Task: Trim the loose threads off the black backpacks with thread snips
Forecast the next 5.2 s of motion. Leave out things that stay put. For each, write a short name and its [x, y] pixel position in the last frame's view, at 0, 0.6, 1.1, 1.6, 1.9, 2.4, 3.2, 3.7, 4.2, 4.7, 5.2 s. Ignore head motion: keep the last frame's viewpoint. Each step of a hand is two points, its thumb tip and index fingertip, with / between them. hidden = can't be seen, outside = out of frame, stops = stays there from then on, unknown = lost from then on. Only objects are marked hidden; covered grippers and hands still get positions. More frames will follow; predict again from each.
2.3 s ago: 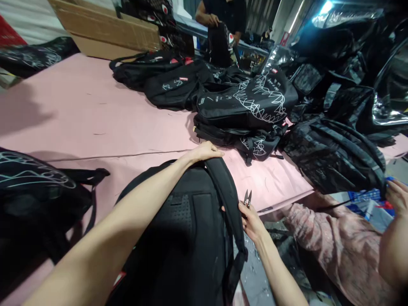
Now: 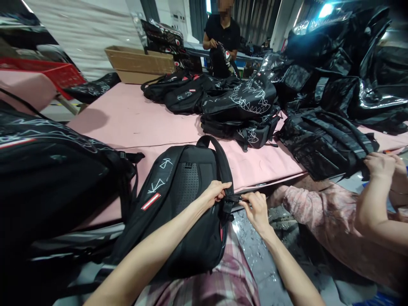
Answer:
black backpack with white scribbles: [180, 212] [179, 205] [181, 188] [176, 203] [176, 215] [175, 207] [175, 209] [175, 207] [177, 206] [179, 206] [184, 209]
black thread snips: [241, 198] [238, 196] [245, 180] [233, 181] [241, 192] [235, 196] [231, 196] [228, 197] [222, 198] [209, 204] [239, 197]
left hand: [233, 182]/[224, 188] [236, 181]/[226, 190] [228, 183]/[221, 193] [204, 202]/[201, 198] [203, 192]/[200, 202] [214, 184]/[213, 190] [215, 185]/[214, 192] [216, 185]/[215, 192] [212, 188]/[211, 194] [206, 203]/[203, 209] [141, 231]/[131, 214]
right hand: [241, 200]/[242, 200] [231, 202]/[234, 190] [232, 176]/[231, 183] [225, 181]/[222, 178] [235, 198]/[238, 187] [231, 200]/[232, 197] [227, 199]/[228, 195] [223, 199]/[223, 196] [219, 200]/[219, 199] [204, 208]/[209, 211] [229, 201]/[231, 204]

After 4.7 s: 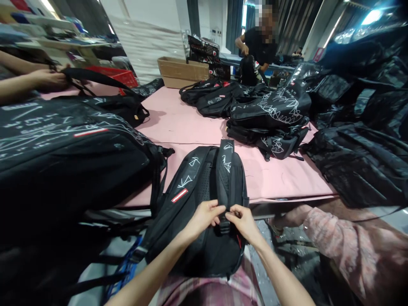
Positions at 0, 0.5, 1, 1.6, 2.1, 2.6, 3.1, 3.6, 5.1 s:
black backpack with white scribbles: [203, 208] [206, 211] [203, 212] [198, 218] [193, 225] [188, 229] [186, 230] [187, 230] [179, 239]
black thread snips: [231, 212] [261, 211] [261, 216] [229, 204] [173, 204] [175, 208] [175, 209] [176, 211] [170, 233]
left hand: [229, 211]/[225, 216] [166, 224]/[161, 206] [148, 238]/[144, 226] [160, 193]/[169, 193] [156, 197]/[167, 197] [158, 198]/[168, 199] [159, 199]/[167, 200] [162, 200]/[170, 203] [166, 212]/[152, 229]
right hand: [225, 216]/[230, 219] [250, 213]/[251, 216] [250, 217]/[251, 217] [225, 211]/[230, 198] [178, 206]/[177, 202] [177, 209]/[177, 206] [176, 211]/[176, 208] [177, 212]/[177, 210] [176, 233]/[173, 229]

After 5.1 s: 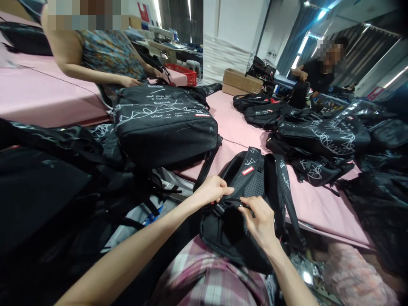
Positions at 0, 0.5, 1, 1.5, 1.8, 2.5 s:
black thread snips: [237, 205] [229, 206] [227, 206] [230, 207] [231, 209] [233, 210]
right hand: [242, 207]/[240, 203] [234, 208]/[233, 204] [233, 208]/[230, 205] [236, 208]/[233, 206] stops

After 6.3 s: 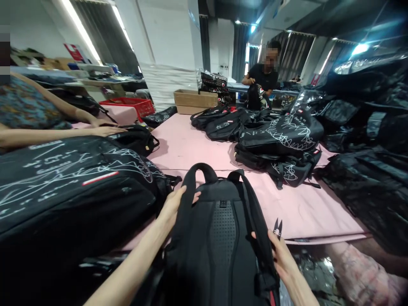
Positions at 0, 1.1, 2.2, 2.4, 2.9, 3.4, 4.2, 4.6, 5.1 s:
black backpack with white scribbles: [220, 247] [226, 244] [227, 245] [229, 245] [224, 251] [206, 248] [203, 258] [219, 257] [219, 256]
black thread snips: [278, 229] hidden [261, 202] [260, 202] [263, 189] [197, 194] [235, 210] [261, 221] [263, 291]
left hand: [188, 189]/[192, 188] [260, 210]/[258, 209] [252, 194]/[250, 199] [254, 193]/[252, 198] [186, 205]/[186, 199] [187, 192]/[188, 195] [172, 205]/[179, 198] outside outside
right hand: [264, 230]/[257, 230] [257, 276]/[250, 264] [265, 204]/[265, 205] [264, 203]/[263, 205] [263, 195]/[264, 192] [197, 192]/[198, 190] [201, 182]/[201, 185] [247, 227]/[250, 217] [251, 295]/[253, 276]

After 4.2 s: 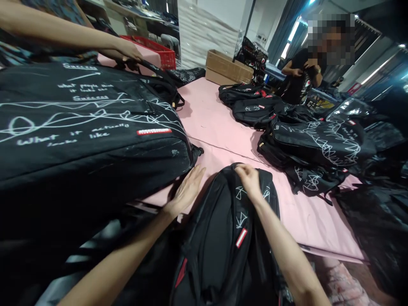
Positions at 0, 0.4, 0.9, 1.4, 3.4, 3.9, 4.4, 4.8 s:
black backpack with white scribbles: [231, 242] [234, 240] [235, 240] [234, 251] [223, 241] [233, 252] [237, 264] [232, 251]
black thread snips: [270, 207] [300, 230] [277, 288] [233, 249] [335, 290] [305, 303] outside [262, 305]
left hand: [202, 178]/[208, 173] [200, 304]/[209, 290] outside/[210, 292] [208, 225]/[208, 224] unknown
right hand: [239, 166]/[236, 168] [284, 230]/[283, 220] [267, 289]/[267, 270] [233, 257]/[237, 245] [317, 285]/[305, 279] outside/[295, 283] outside/[266, 295] [295, 303]/[285, 297]

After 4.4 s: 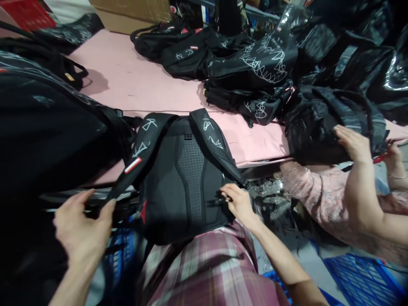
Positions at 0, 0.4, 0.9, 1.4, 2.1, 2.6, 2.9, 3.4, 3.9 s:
black backpack with white scribbles: [188, 178] [189, 177] [190, 177] [187, 177] [186, 174] [194, 176] [206, 173] stops
black thread snips: [227, 198] [223, 196] [218, 193] [274, 190] [237, 224] [242, 221] [191, 248] [221, 218] [226, 217]
left hand: [110, 197]/[94, 185] [146, 204]/[148, 201] [158, 208]/[161, 204] [216, 190]/[219, 185] [165, 233]/[164, 223] [172, 240]/[162, 214] [182, 239]/[173, 215] [181, 210]/[181, 197] [185, 227]/[187, 224]
right hand: [230, 193]/[222, 189] [245, 186]/[239, 186] [228, 189]/[225, 190] [269, 189]/[273, 182] [235, 223]/[235, 223] [235, 223]/[233, 223] [186, 252]/[179, 252] [217, 214]/[215, 217] [221, 215]/[218, 216]

